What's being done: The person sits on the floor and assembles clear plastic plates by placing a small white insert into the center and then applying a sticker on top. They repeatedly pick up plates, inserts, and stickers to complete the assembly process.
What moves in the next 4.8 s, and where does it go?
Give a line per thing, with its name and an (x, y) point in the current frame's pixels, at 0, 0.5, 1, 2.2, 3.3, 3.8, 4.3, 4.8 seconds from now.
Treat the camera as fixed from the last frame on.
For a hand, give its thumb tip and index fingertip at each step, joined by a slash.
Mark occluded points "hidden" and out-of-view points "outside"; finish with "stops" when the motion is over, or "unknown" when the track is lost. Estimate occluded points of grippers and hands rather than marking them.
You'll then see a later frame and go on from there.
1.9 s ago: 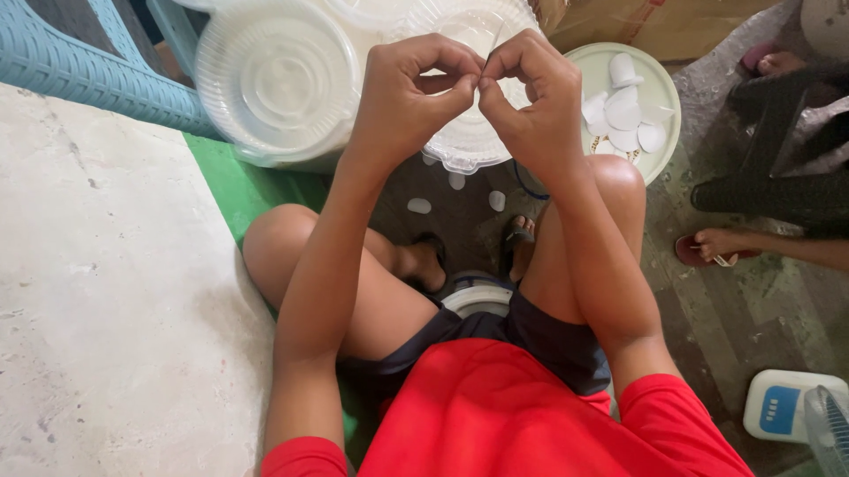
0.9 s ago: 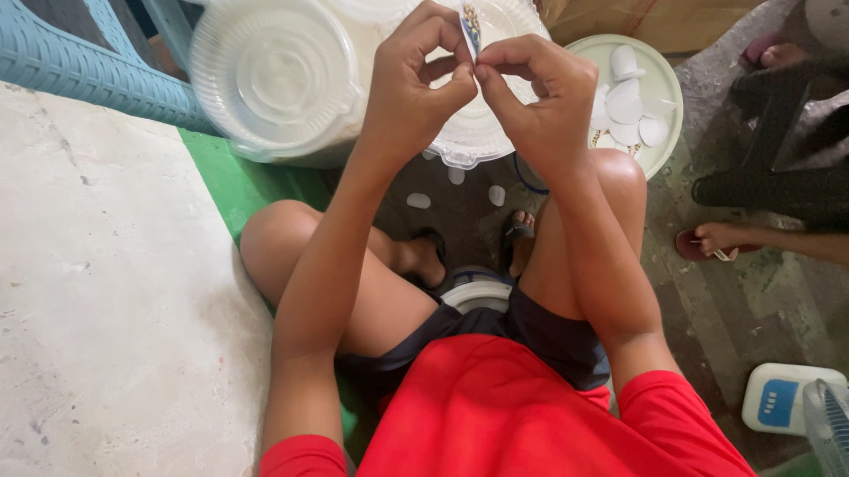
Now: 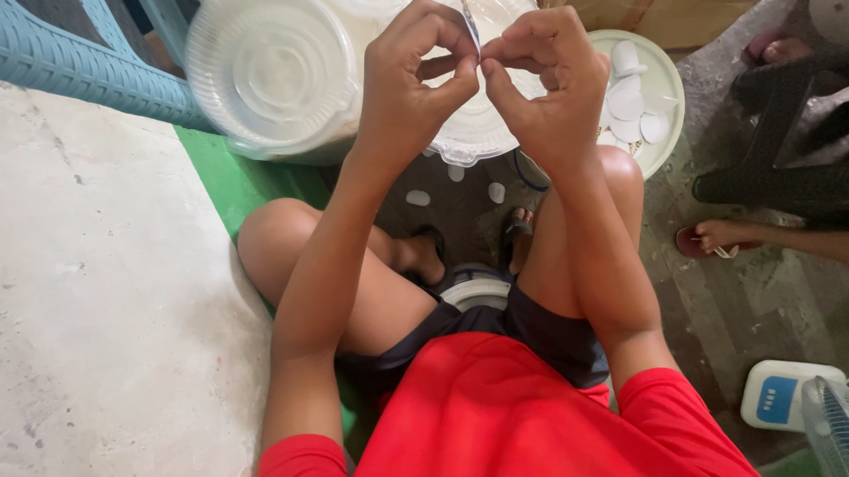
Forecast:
oval Happy New Year sticker: (471, 24) (475, 23) (474, 29) (495, 53) (496, 22) (472, 29) (420, 29) (277, 93)
white oval sticker backing paper: (472, 24) (476, 23) (476, 29) (497, 53) (497, 22) (473, 29) (490, 41) (503, 36)
left hand: (468, 64)/(463, 71) (475, 67)/(473, 72) (473, 69)/(474, 72) (501, 82)/(496, 76) (491, 59)/(487, 64) (463, 68)/(455, 68) (389, 22)/(395, 33) (211, 24)/(219, 41)
right hand: (489, 62)/(513, 44) (495, 60)/(521, 41) (495, 66)/(522, 40) (495, 75)/(533, 43) (496, 57)/(535, 42) (491, 62)/(521, 42) (525, 43)/(555, 24) (539, 42)/(564, 27)

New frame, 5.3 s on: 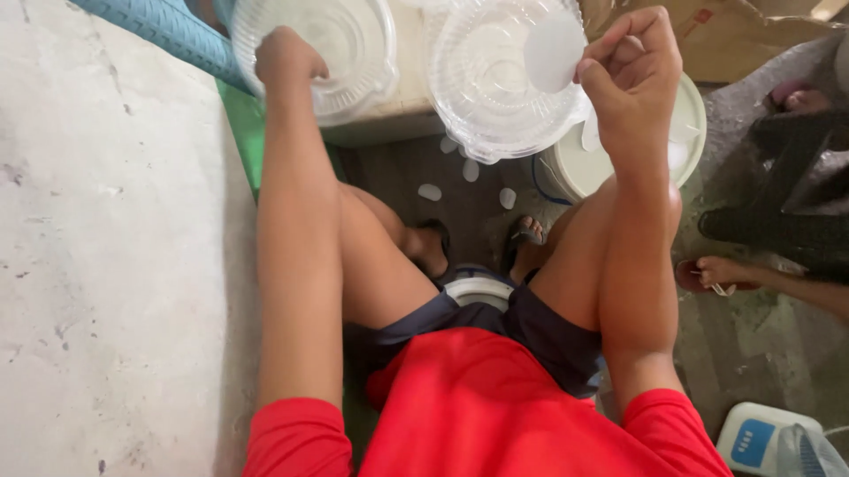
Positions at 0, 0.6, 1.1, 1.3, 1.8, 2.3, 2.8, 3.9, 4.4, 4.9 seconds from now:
oval Happy New Year sticker: hidden hidden hidden (363, 83) (516, 74) (518, 33) (532, 57) (528, 56) (528, 57) (526, 49)
white oval sticker backing paper: (554, 52) (530, 109) (534, 91) (549, 72) (525, 72) hidden hidden hidden hidden hidden
left hand: (329, 75)/(293, 54) (312, 94)/(284, 54) (316, 91)/(282, 42) (374, 103)/(371, 76) (525, 131)/(514, 77) (502, 20)/(504, 21) (509, 64)/(506, 83) (507, 72)/(501, 73) (512, 67)/(507, 76) (507, 52)/(501, 70)
right hand: (583, 63)/(609, 48) (560, 108)/(572, 79) (561, 94)/(575, 59) (578, 80)/(584, 42) (550, 77)/(548, 46) (563, 32)/(554, 27) (555, 46)/(557, 45) (559, 58)/(558, 65) (558, 55)/(557, 65) (549, 38)/(556, 52)

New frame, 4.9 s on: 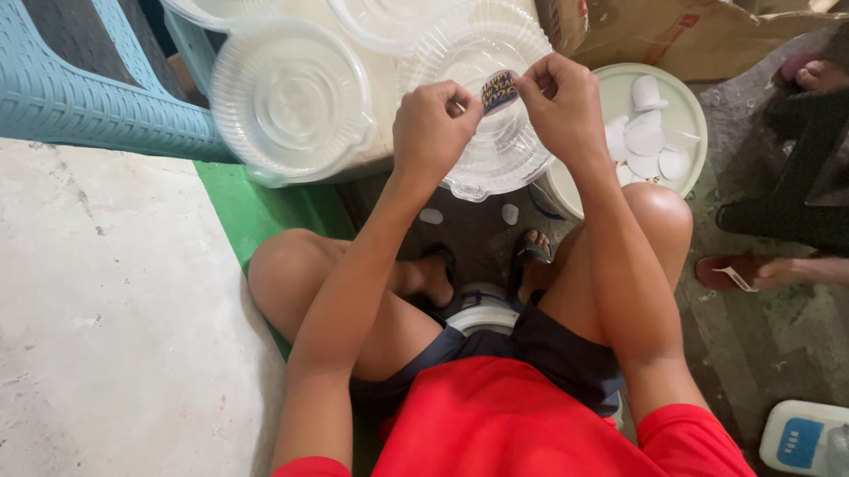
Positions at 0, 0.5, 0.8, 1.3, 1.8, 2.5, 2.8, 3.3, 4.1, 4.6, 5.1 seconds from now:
oval Happy New Year sticker: (499, 90) (490, 88) (487, 86) (486, 85) (486, 84) (485, 85) (482, 86) (486, 87) (488, 87) (461, 79) (463, 69)
clear ribbed plastic lid: (483, 93) (483, 93) (483, 93) (483, 93) (483, 93) (483, 93) (483, 93) (483, 93) (483, 93) (473, 104) (465, 103)
left hand: (478, 101)/(474, 118) (466, 95)/(461, 110) (463, 96)/(457, 108) (467, 100)/(458, 106) (467, 97)/(458, 104) (458, 92)/(451, 104) (463, 111)/(496, 78) (450, 118)/(474, 102) (358, 126)/(368, 104) (357, 119)/(351, 70) (345, 83)/(314, 44)
right hand: (520, 79)/(528, 94) (512, 79)/(517, 91) (510, 76)/(514, 87) (507, 73)/(515, 85) (507, 73)/(515, 83) (504, 74)/(521, 63) (496, 71)/(522, 66) (497, 109)/(517, 63) (557, 82)/(570, 84) (518, 142)/(547, 110) (585, 69)/(581, 44)

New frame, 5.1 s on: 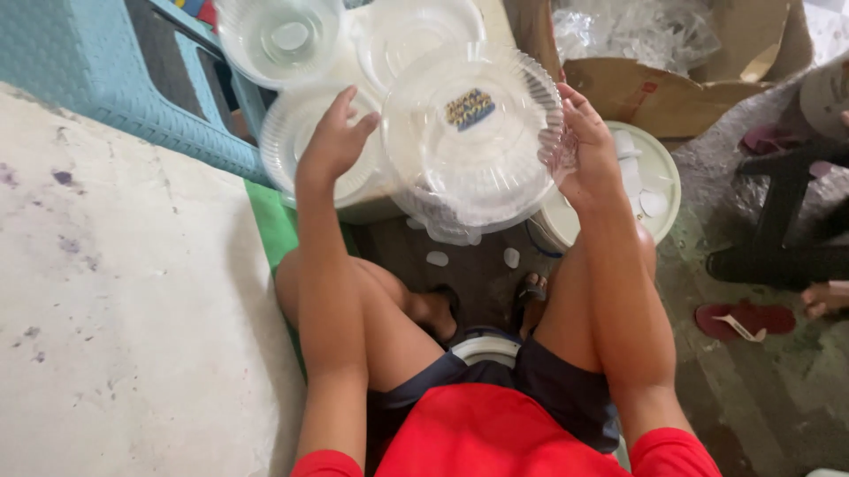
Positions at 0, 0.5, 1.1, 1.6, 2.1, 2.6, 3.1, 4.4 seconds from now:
oval Happy New Year sticker: (468, 109) (459, 45) hidden hidden hidden hidden hidden hidden
clear ribbed plastic lid: (470, 133) (463, 63) (333, 131) (333, 131) (320, 138) stops
left hand: (376, 112)/(353, 87) (410, 136)/(355, 80) (263, 131)/(265, 108) (285, 133)/(272, 107) (493, 166)/(479, 143) (504, 212)/(505, 201) (502, 223)/(499, 213) (517, 191)/(514, 185)
right hand: (563, 105)/(559, 89) (599, 66)/(556, 53) (498, 134)/(550, 65) (493, 174)/(512, 103) (520, 184)/(522, 146) (568, 204)/(575, 169) (523, 188)/(527, 153) (551, 128)/(575, 138)

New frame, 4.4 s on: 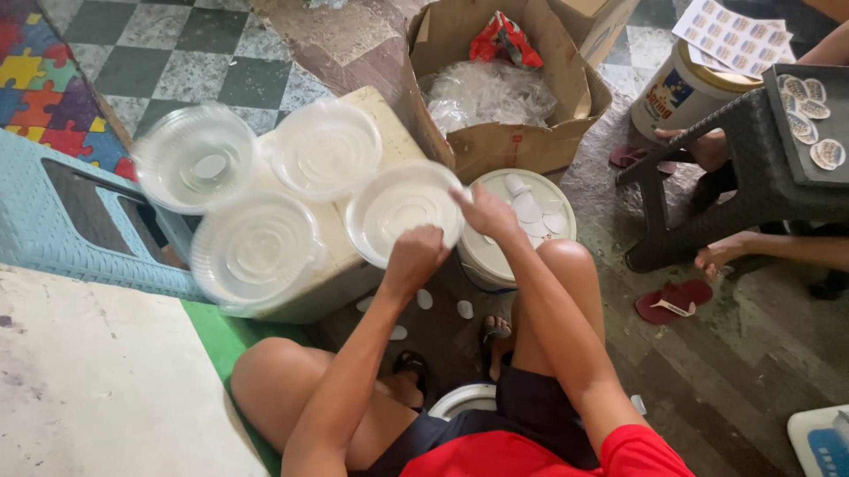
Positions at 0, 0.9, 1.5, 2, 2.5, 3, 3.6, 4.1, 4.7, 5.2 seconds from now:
clear ribbed plastic lid: (405, 215) (401, 202) (294, 166) (298, 145) (343, 162) (398, 233) (410, 260) (415, 254) (415, 272) (380, 239)
oval sticker with white backing: hidden hidden hidden hidden hidden hidden hidden (525, 245) (517, 245) (506, 256)
left hand: (440, 245)/(436, 241) (385, 195)/(390, 205) (237, 171)/(255, 171) (222, 228)/(251, 235) (252, 197)/(284, 201) (344, 209)/(325, 178) (370, 241)/(336, 218) (373, 232)/(343, 218) (374, 242)/(356, 229) (333, 218)/(309, 204)
right hand: (448, 189)/(472, 192) (421, 204)/(451, 151) (455, 226)/(442, 195) (430, 197)/(449, 155) (450, 185)/(408, 157) (441, 222)/(428, 167) (507, 259)/(514, 240) (534, 252)/(530, 236) (520, 256)/(512, 254) (525, 260)/(525, 239)

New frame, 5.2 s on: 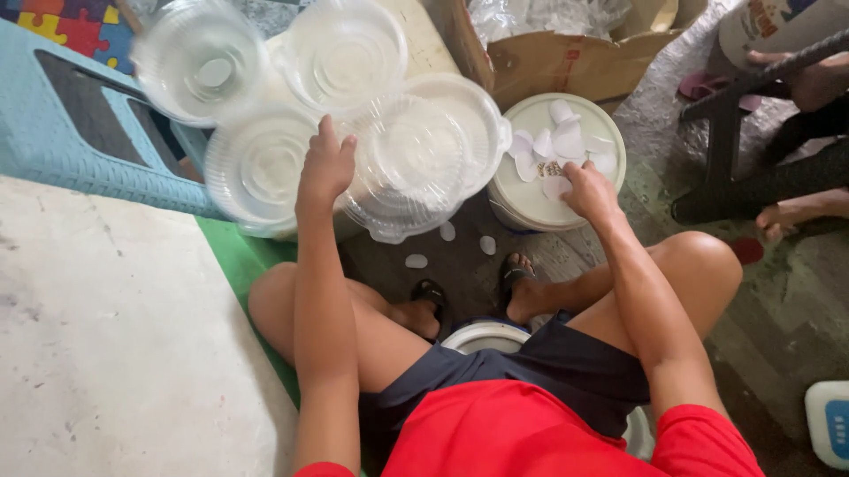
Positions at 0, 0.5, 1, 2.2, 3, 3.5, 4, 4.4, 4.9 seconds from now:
clear ribbed plastic lid: (402, 164) (427, 147) (424, 124) (434, 130) stops
oval sticker with white backing: (554, 186) (554, 186) (554, 186) (554, 186) (546, 186) (549, 183) (535, 139) (400, 141) (325, 153)
left hand: (351, 137)/(326, 119) (389, 129)/(348, 127) (384, 128)/(349, 101) (377, 123)/(356, 103) (349, 120)/(313, 90) (357, 124)/(343, 103) (428, 147)/(423, 126) (399, 133)/(400, 142) (362, 133)/(367, 137)
right hand: (560, 199)/(565, 176) (545, 203)/(548, 192) (543, 216)/(549, 193) (542, 213)/(546, 184) (546, 204)/(550, 178) (552, 180)/(553, 179) (508, 136)/(519, 142) (409, 135)/(405, 140) (386, 148)/(380, 147)

